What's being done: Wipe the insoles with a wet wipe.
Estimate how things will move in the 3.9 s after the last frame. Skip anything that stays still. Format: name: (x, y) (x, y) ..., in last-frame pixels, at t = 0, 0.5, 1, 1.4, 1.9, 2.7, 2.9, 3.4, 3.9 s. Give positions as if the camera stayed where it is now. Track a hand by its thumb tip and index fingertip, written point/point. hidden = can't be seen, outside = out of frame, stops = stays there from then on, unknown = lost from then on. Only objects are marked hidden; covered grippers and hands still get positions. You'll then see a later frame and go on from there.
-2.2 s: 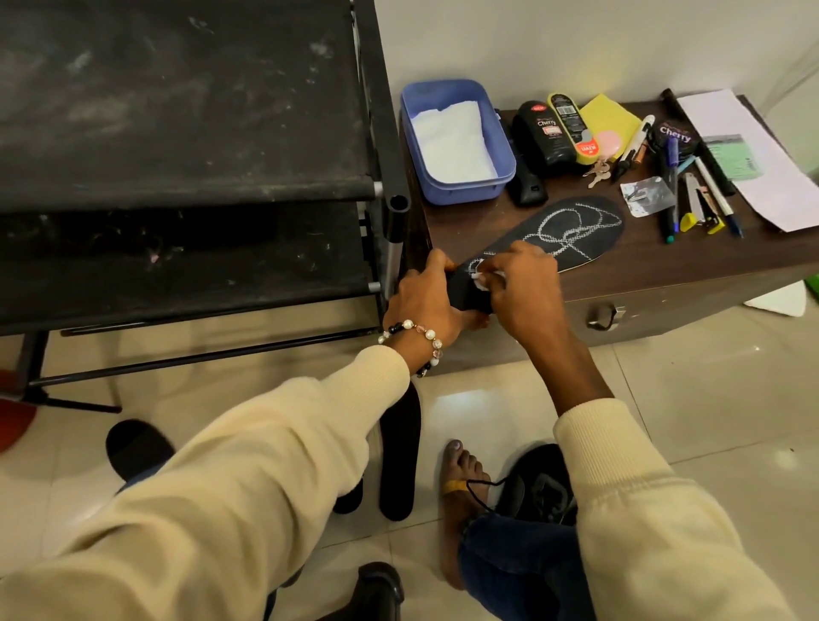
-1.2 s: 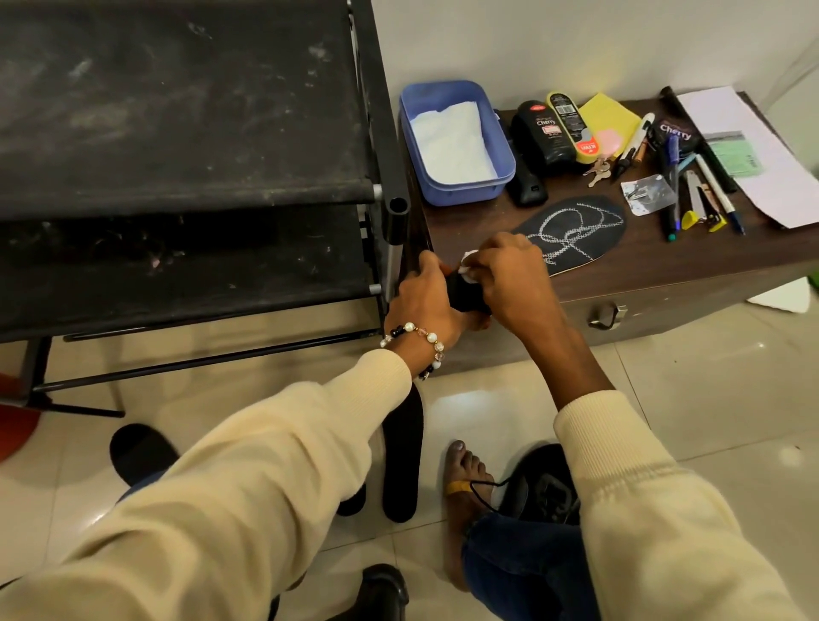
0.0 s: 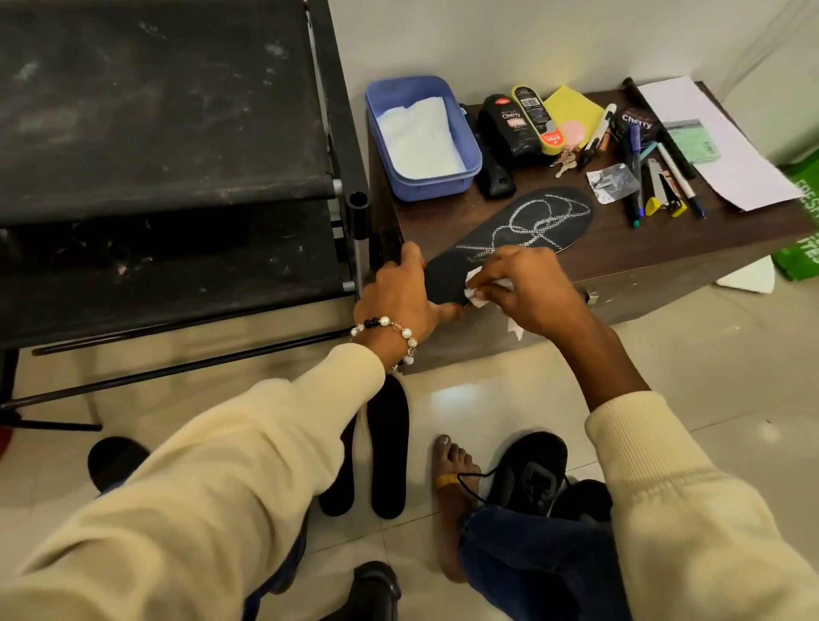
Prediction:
crumpled white wet wipe: (476, 287) (482, 278) (494, 264) (479, 263) (466, 256) (481, 256) (457, 269) (468, 278) (492, 277)
right hand: (479, 286)/(467, 276) (485, 274)/(475, 265) (503, 254)/(500, 248) (485, 254)/(479, 247) (479, 254)/(474, 248) (497, 257)/(482, 241) (471, 271)/(453, 256) (477, 276)/(463, 264) (498, 275)/(487, 265)

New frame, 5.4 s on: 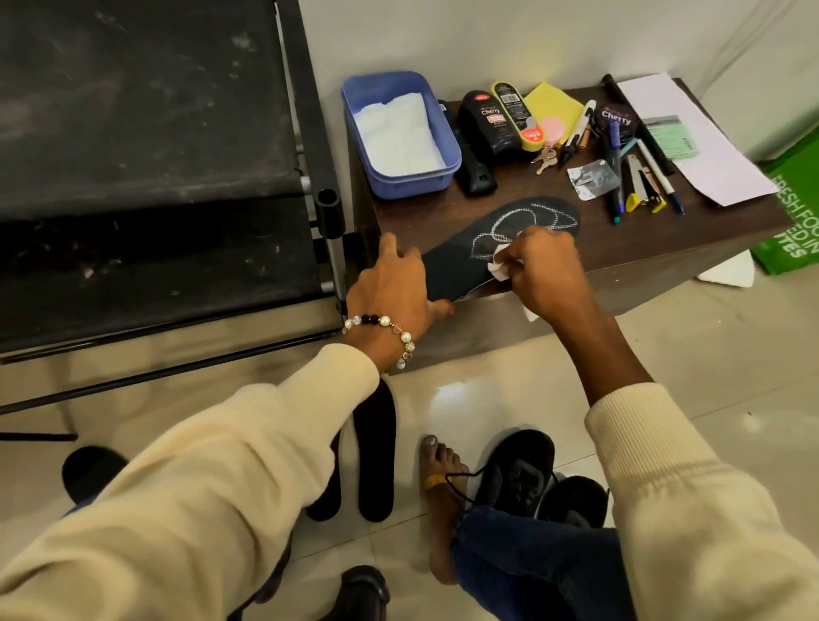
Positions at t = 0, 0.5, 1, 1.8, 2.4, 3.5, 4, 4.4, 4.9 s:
crumpled white wet wipe: (498, 265) (483, 263) (454, 260) (447, 249) (473, 247) (467, 277) (496, 271) (485, 260) (468, 257)
left hand: (450, 305)/(410, 263) (447, 304)/(413, 261) (450, 303)/(410, 258) (447, 304)/(408, 258) (447, 305)/(409, 257) (450, 305)/(410, 259) (462, 295)/(424, 257) stops
right hand: (500, 261)/(497, 254) (491, 255)/(487, 250) (466, 255)/(462, 247) (456, 248)/(457, 242) (490, 245)/(481, 238) (473, 272)/(463, 263) (503, 261)/(491, 254) (490, 252)/(484, 243) (478, 249)/(469, 244)

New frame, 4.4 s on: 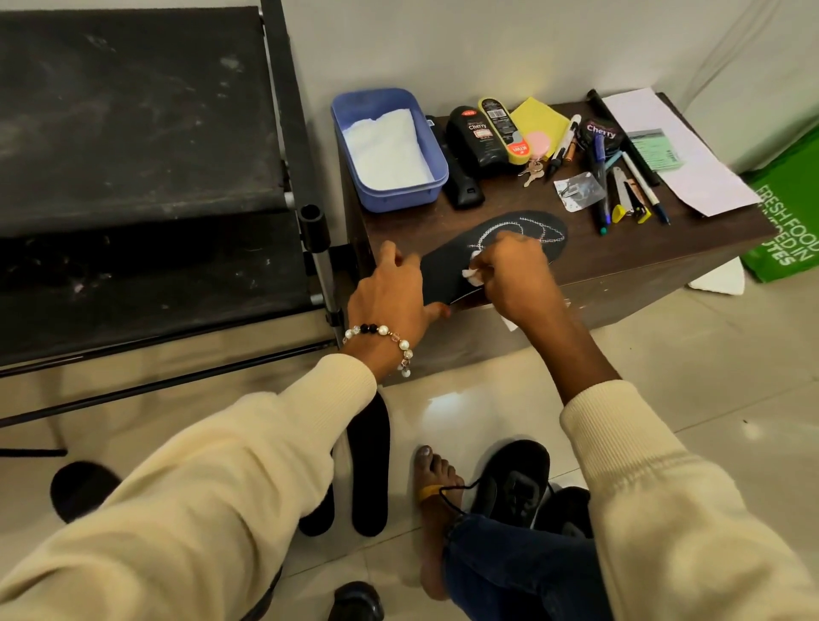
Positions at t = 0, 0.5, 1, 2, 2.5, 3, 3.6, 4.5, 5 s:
crumpled white wet wipe: (473, 271) (456, 268) (445, 260) (442, 269) (483, 275) (484, 276) (471, 278) stops
right hand: (478, 264)/(472, 254) (466, 261)/(457, 256) (455, 257)/(451, 249) (455, 265)/(441, 256) (490, 278)/(478, 266) (496, 270)/(480, 267) (480, 275)/(466, 264) (478, 267)/(471, 257) (484, 273)/(475, 267)

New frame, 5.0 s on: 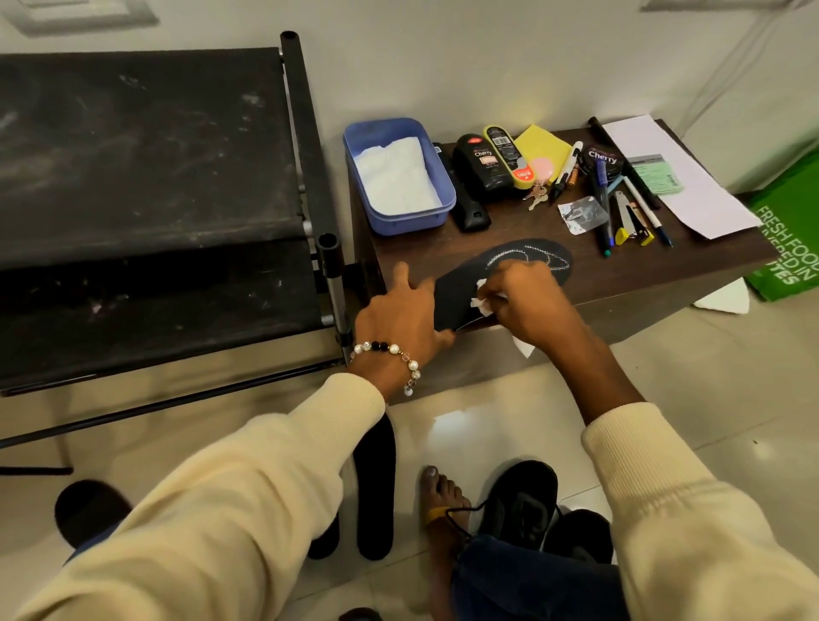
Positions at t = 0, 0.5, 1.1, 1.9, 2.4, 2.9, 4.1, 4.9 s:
crumpled white wet wipe: (481, 298) (483, 303) (506, 293) (467, 284) (461, 270) (485, 265) (510, 291) (517, 287)
right hand: (490, 296)/(482, 289) (490, 299)/(479, 292) (510, 288)/(502, 283) (478, 282)/(471, 275) (475, 271)/(465, 258) (499, 274)/(492, 255) (521, 291)/(508, 282) (525, 291)/(517, 277)

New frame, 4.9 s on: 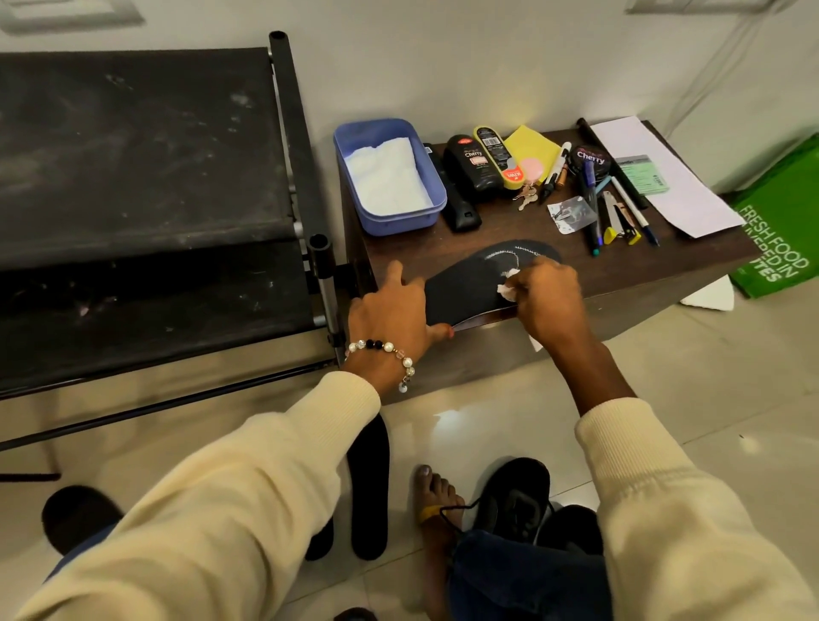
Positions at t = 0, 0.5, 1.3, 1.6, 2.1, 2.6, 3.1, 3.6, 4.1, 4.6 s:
crumpled white wet wipe: (508, 286) (519, 288) (510, 271) (506, 270) (506, 259) (481, 256) (459, 263) (457, 302) (497, 301) (505, 305)
right hand: (515, 289)/(508, 276) (525, 283)/(517, 274) (516, 275)/(513, 263) (514, 274)/(505, 259) (517, 275)/(514, 249) (496, 270)/(485, 246) (477, 275)/(458, 245) (471, 304)/(457, 287) (501, 298)/(492, 282) (510, 296)/(500, 287)

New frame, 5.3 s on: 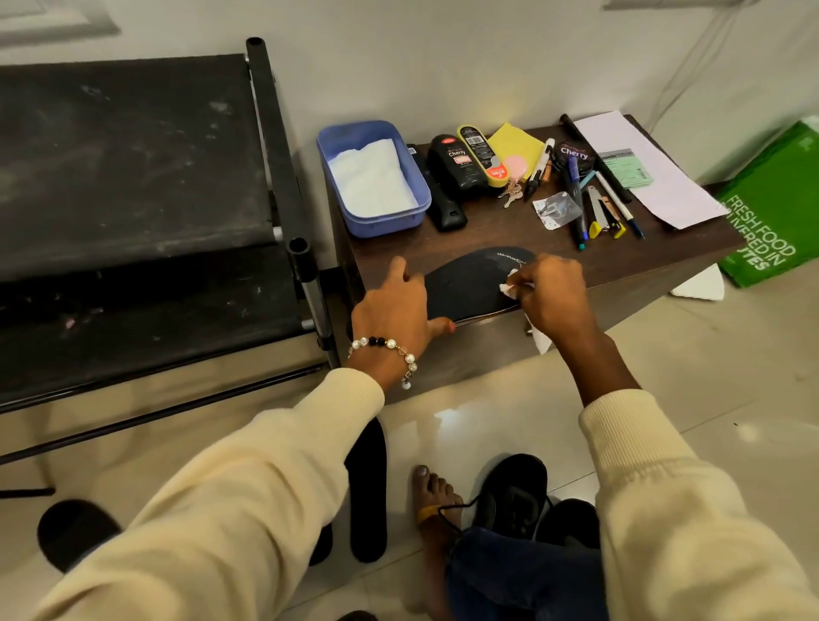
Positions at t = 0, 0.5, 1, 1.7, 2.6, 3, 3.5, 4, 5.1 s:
crumpled white wet wipe: (509, 286) (497, 275) (484, 265) (497, 253) (520, 286) (532, 279) (531, 270) (521, 262) (501, 251)
right hand: (513, 285)/(509, 275) (505, 275)/(500, 263) (494, 267)/(488, 255) (514, 261)/(505, 241) (528, 284)/(519, 273) (542, 277)/(533, 268) (538, 271)/(539, 261) (533, 260)/(527, 250) (515, 252)/(517, 244)

